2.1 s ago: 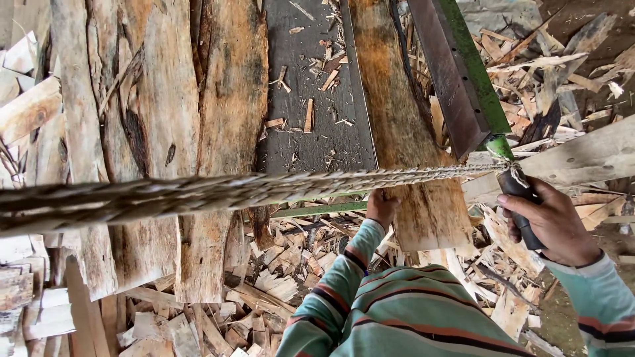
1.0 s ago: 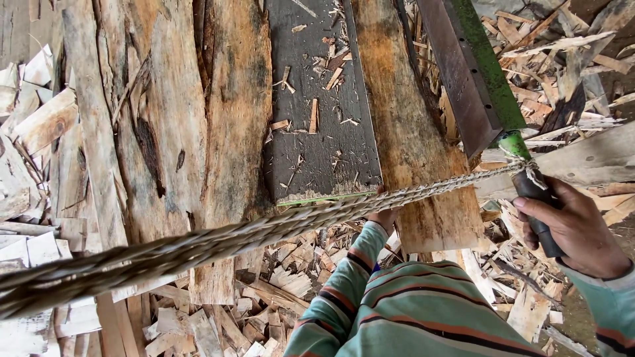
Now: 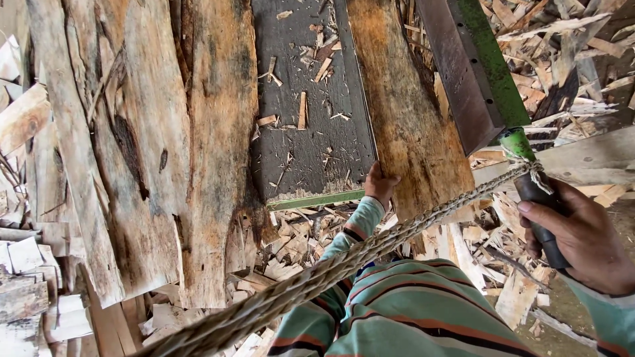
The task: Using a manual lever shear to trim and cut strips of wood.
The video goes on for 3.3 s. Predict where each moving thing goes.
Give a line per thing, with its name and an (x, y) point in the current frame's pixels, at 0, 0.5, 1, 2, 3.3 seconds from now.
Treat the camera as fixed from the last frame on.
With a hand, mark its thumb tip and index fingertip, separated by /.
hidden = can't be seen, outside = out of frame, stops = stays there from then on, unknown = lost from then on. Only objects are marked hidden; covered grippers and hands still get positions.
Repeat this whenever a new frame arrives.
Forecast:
green lever shear arm with blade and black handle: (486, 86) (455, 104) (445, 95) (469, 95) (489, 95)
orange-brown wood strip: (404, 99) (399, 98) (392, 81) (364, 96) (321, 126)
left hand: (397, 173)/(386, 156) (396, 170)/(391, 157) (389, 140)/(377, 126) (356, 173)/(359, 166) (344, 206)/(334, 202)
right hand: (522, 207)/(518, 197) (482, 214)/(493, 195) (471, 199)/(490, 180) (496, 213)/(508, 196) (510, 207)/(530, 200)

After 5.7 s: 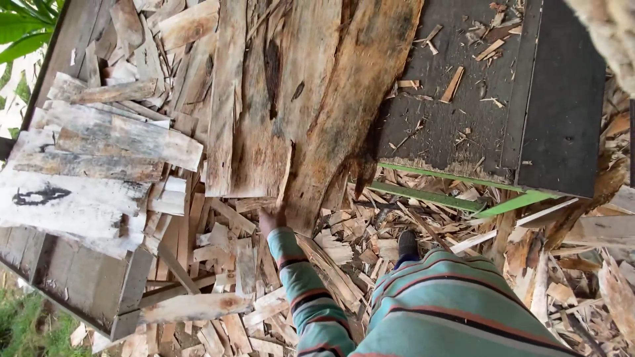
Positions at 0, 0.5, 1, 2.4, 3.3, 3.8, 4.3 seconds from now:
wide tan wood sheet with ragged dark edge: (357, 74) (381, 96) (423, 106) (447, 83) (527, 109) (524, 120) (540, 122)
pale wood strip with dark oval knot: (308, 52) (326, 52) (348, 70) (343, 47) stops
left hand: (282, 204)/(257, 209) (330, 223)/(330, 209) (386, 194)/(400, 192) (428, 184)/(432, 176) (486, 210)/(469, 187) (501, 237)/(488, 214) (524, 249)/(500, 217)

